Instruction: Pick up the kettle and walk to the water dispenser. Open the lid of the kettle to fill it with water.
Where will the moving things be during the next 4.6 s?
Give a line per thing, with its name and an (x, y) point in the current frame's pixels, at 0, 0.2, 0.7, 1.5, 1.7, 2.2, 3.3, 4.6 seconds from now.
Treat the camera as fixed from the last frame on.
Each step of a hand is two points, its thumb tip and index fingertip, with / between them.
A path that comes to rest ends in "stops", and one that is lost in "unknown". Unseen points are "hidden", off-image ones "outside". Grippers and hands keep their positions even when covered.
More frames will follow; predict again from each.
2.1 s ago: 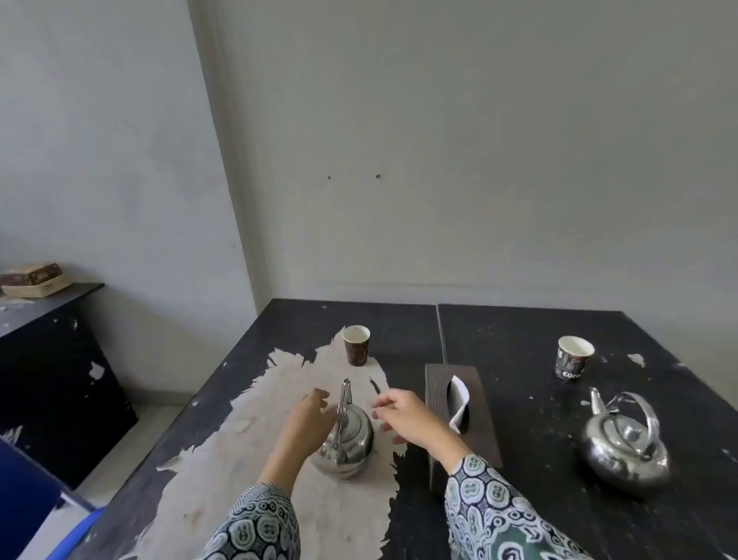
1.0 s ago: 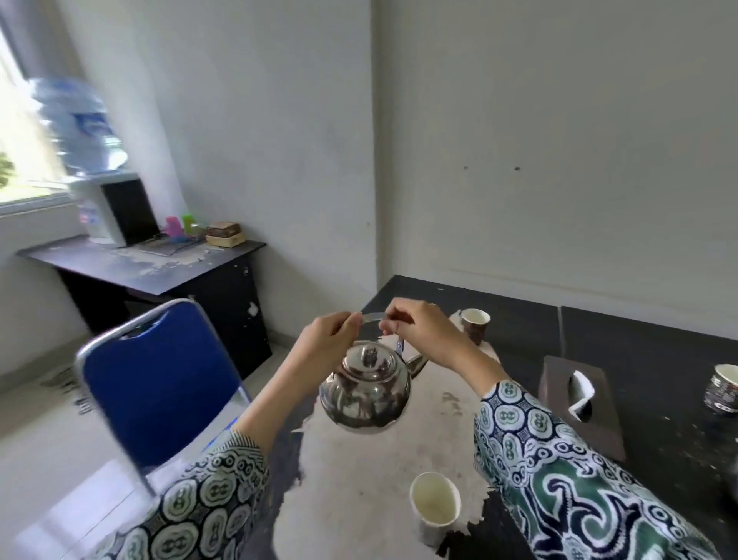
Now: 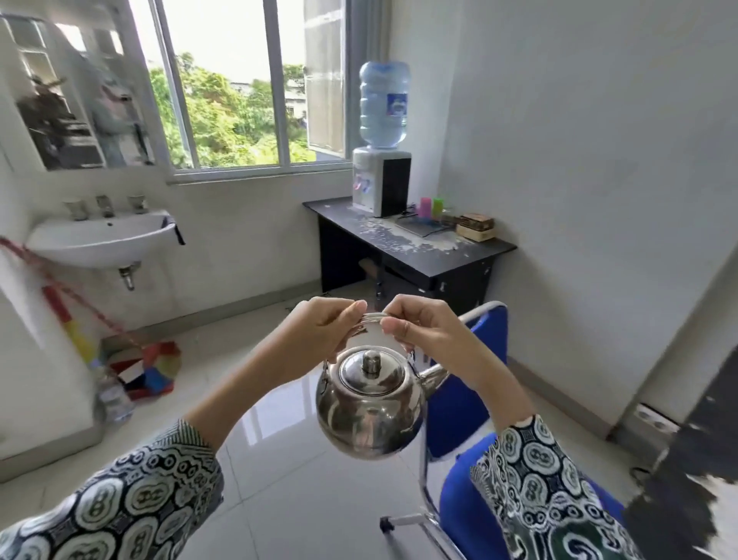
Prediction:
stainless steel kettle: (371, 404) (326, 337) (288, 245) (298, 207) (314, 198) (339, 195) stops
round steel kettle lid: (371, 369) (326, 310) (286, 228) (298, 196) (314, 187) (339, 186) stops
left hand: (366, 299)/(344, 337) (326, 265)/(308, 292) (289, 211)/(277, 223) (307, 190)/(303, 194) (321, 186)/(319, 189) (341, 183)/(340, 185) (342, 188)/(339, 190) (344, 196)/(347, 193)
right hand: (379, 322)/(382, 331) (333, 277)/(338, 286) (294, 209)/(297, 221) (309, 188)/(309, 198) (327, 186)/(328, 185) (343, 197)/(344, 195) (343, 205)/(346, 197) (345, 194)/(348, 199)

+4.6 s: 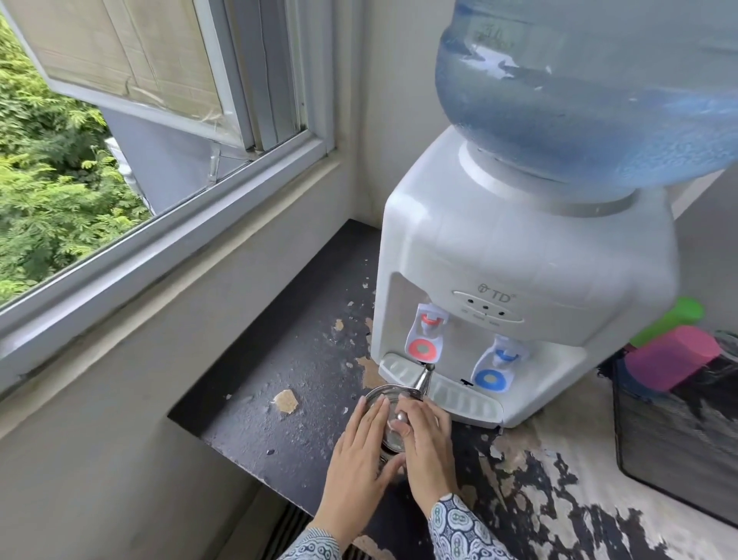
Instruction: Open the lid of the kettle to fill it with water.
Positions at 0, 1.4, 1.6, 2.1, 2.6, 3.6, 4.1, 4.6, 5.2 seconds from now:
stainless steel kettle: (392, 430) (413, 438) (413, 439) (419, 440) (476, 411) (494, 407) (496, 411) (493, 410) (489, 407)
round steel kettle lid: (398, 420) (485, 486) stops
left hand: (411, 453)/(389, 394) (436, 473)/(387, 406) (414, 444)/(389, 391) (429, 500)/(405, 392) (513, 459)/(456, 361) (534, 447)/(473, 361) (535, 448)/(476, 363) (532, 447)/(474, 363) (528, 444)/(465, 359)
right hand: (397, 421)/(392, 401) (440, 446)/(443, 426) (433, 446)/(446, 416) (447, 430)/(451, 427) (520, 410)/(502, 391) (556, 382)/(526, 410) (512, 423)/(509, 406) stops

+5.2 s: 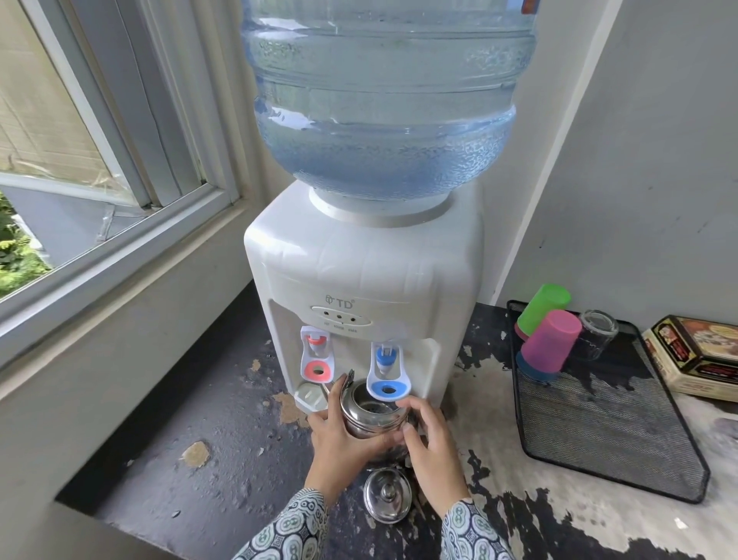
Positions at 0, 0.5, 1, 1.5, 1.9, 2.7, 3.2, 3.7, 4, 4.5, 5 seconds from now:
stainless steel kettle: (374, 412) (374, 413) (375, 413) (375, 414) (375, 413) (374, 414) (372, 412) (373, 412) (376, 415) (369, 423) (328, 465)
left hand: (408, 440)/(351, 371) (406, 439)/(351, 369) (407, 439)/(352, 370) (407, 441)/(353, 370) (408, 442)/(354, 370) (408, 440)/(352, 369) (410, 441)/(352, 371) (409, 441)/(352, 371) (411, 444)/(353, 374) (402, 460)/(348, 382) (358, 517)/(295, 434)
right hand: (404, 424)/(392, 406) (405, 425)/(395, 402) (406, 426)/(393, 405) (408, 427)/(393, 406) (409, 409)/(400, 402) (398, 384)/(408, 386) (399, 405)/(411, 408) (396, 399)/(406, 405) (402, 409)/(427, 407) (384, 427)/(406, 418) (347, 483)/(372, 472)

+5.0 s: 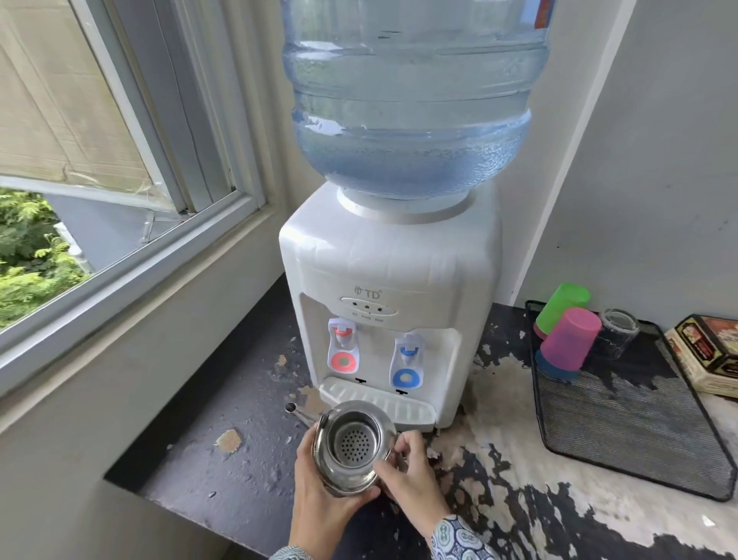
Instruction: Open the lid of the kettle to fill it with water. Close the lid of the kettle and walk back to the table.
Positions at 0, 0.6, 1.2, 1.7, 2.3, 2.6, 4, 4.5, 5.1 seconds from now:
stainless steel kettle: (355, 448) (341, 469) (340, 471) (335, 476) (333, 475) (332, 477) outside hidden hidden
round steel kettle lid: hidden hidden (413, 453) (337, 464) (335, 461) (336, 461) outside hidden hidden
left hand: (384, 497)/(325, 419) (371, 517)/(311, 443) (365, 519)/(308, 443) (366, 518)/(308, 442) (363, 513)/(310, 440) (358, 514)/(331, 428) outside unknown
right hand: (373, 465)/(397, 457) (371, 471)/(380, 473) (413, 454)/(412, 447) (333, 460)/(327, 449) (325, 472)/(329, 456) (327, 469)/(330, 448) outside unknown

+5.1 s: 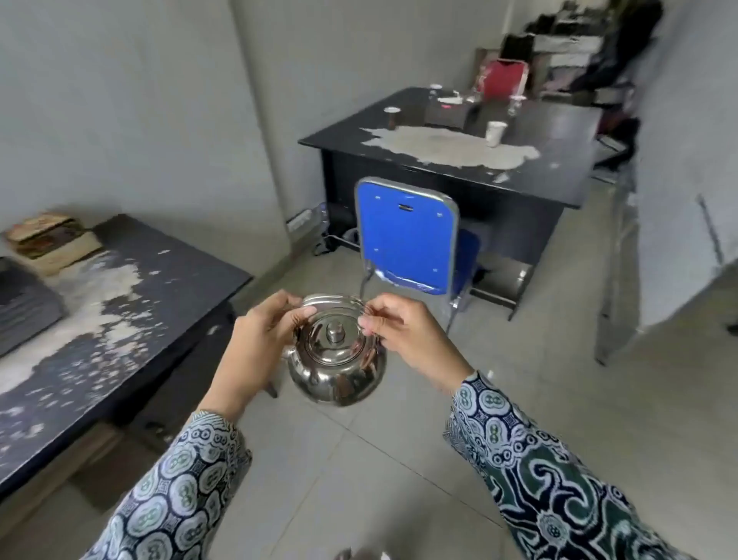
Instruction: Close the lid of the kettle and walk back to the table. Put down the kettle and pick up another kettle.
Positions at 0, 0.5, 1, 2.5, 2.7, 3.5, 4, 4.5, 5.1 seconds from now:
stainless steel kettle: (336, 358) (476, 239) (522, 193) (553, 89) (525, 82) (459, 117) (446, 120) stops
round steel kettle lid: (334, 337) (480, 222) (528, 179) (555, 79) (527, 72) (460, 109) (447, 112) stops
left hand: (312, 307)/(311, 316) (472, 203)/(470, 203) (522, 164)/(518, 163) (558, 84)/(540, 73) (532, 84)/(521, 70) (471, 122)/(460, 109) (455, 128)/(446, 113) (464, 104)/(452, 97) (489, 71)/(482, 69)
right hand: (357, 320)/(357, 323) (501, 211)/(499, 215) (546, 170)/(544, 170) (572, 70)/(571, 68) (541, 64)/(541, 62) (464, 108)/(463, 105) (453, 111)/(448, 112) (482, 95)/(477, 102) (500, 66)/(498, 67)

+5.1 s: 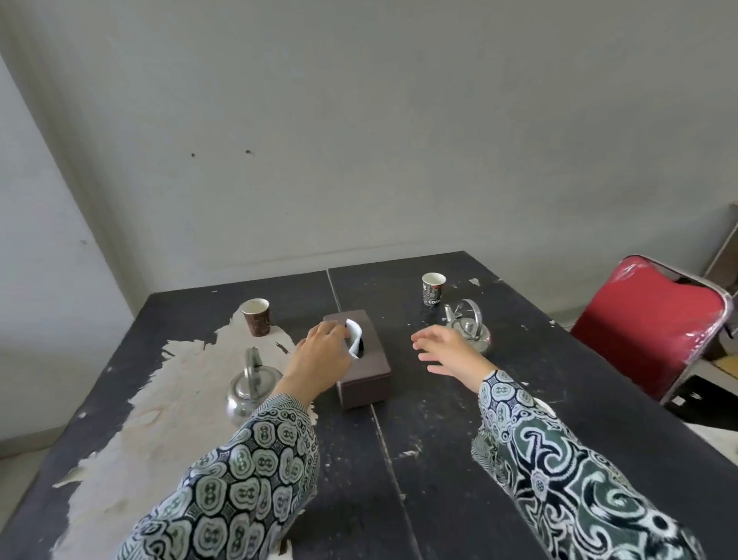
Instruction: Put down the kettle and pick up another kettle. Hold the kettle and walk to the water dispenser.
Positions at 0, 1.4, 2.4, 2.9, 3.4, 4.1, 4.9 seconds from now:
stainless steel kettle: (469, 334) (452, 339) outside hidden hidden hidden hidden
left hand: (345, 347)/(348, 330) (438, 325)/(424, 291) unknown
right hand: (418, 341)/(411, 340) (464, 313)/(460, 317) unknown

